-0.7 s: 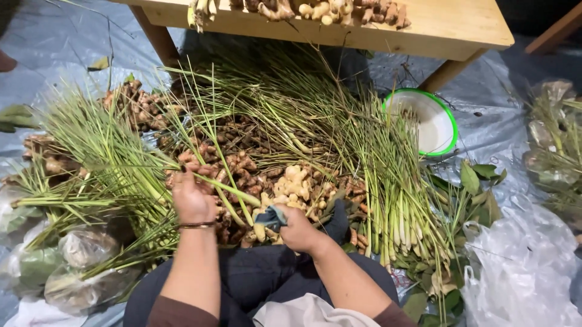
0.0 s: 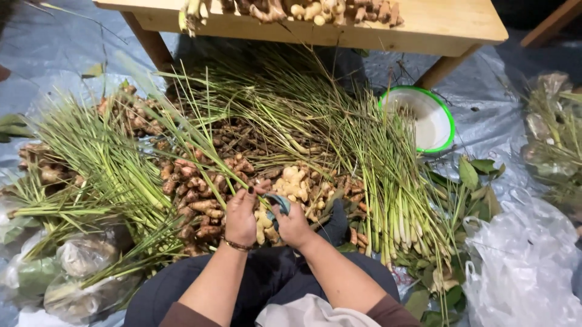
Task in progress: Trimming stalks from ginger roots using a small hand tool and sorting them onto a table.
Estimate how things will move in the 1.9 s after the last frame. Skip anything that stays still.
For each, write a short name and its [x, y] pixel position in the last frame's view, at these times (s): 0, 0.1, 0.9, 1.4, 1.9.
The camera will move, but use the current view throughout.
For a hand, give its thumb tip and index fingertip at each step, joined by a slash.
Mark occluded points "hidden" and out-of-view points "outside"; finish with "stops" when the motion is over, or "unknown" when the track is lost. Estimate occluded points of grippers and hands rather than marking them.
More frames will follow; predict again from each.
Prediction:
small blue cutting tool: [277, 205] [280, 200] [308, 182] [300, 180] [309, 164]
long green stalk: [211, 158] [210, 160] [196, 176] [198, 166] [193, 157]
left hand: [252, 189]/[264, 192] [256, 186]/[268, 192] [208, 182]/[219, 190] [226, 195]/[226, 188] [229, 188]/[209, 182]
right hand: [271, 203]/[269, 214] [275, 204]/[275, 209] [301, 182]/[299, 181] [296, 184]/[298, 182] [304, 173]/[307, 166]

